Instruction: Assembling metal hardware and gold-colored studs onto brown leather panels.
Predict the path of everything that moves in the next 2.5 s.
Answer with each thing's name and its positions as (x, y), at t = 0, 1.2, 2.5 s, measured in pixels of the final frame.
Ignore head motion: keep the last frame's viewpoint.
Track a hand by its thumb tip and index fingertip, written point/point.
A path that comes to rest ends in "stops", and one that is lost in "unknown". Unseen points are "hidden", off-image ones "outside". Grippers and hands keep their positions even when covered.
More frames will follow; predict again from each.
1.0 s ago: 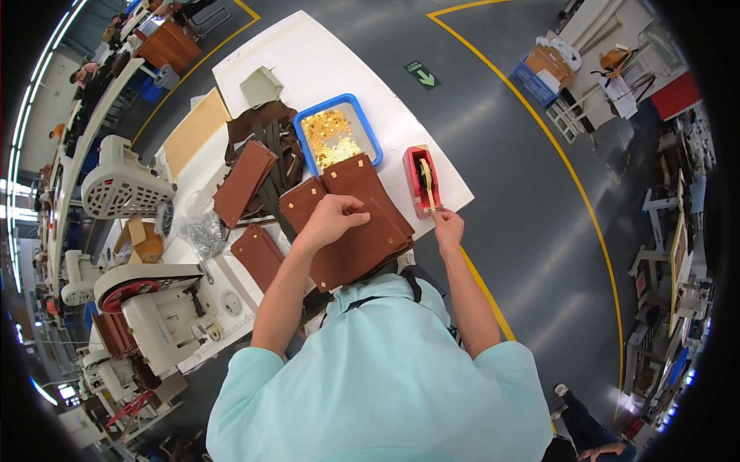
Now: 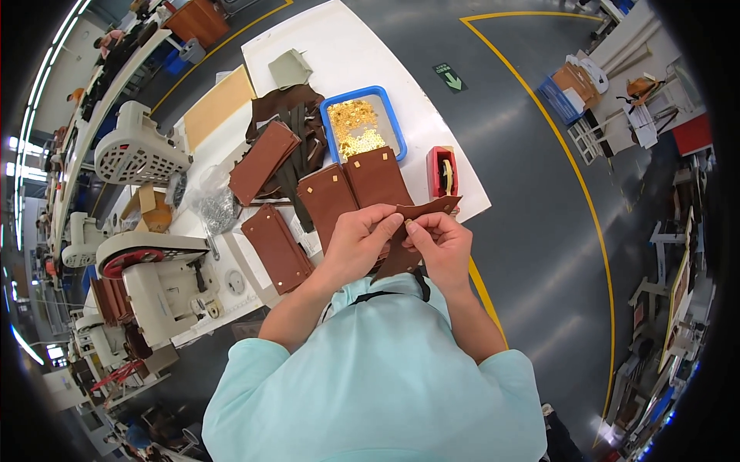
brown leather panel: (414, 231) (382, 231) (383, 233)
left hand: (396, 215)/(403, 217) (365, 212)/(367, 209) (377, 220)/(381, 194)
right hand: (411, 225)/(411, 225) (453, 205)/(457, 204) (446, 211)/(444, 211)

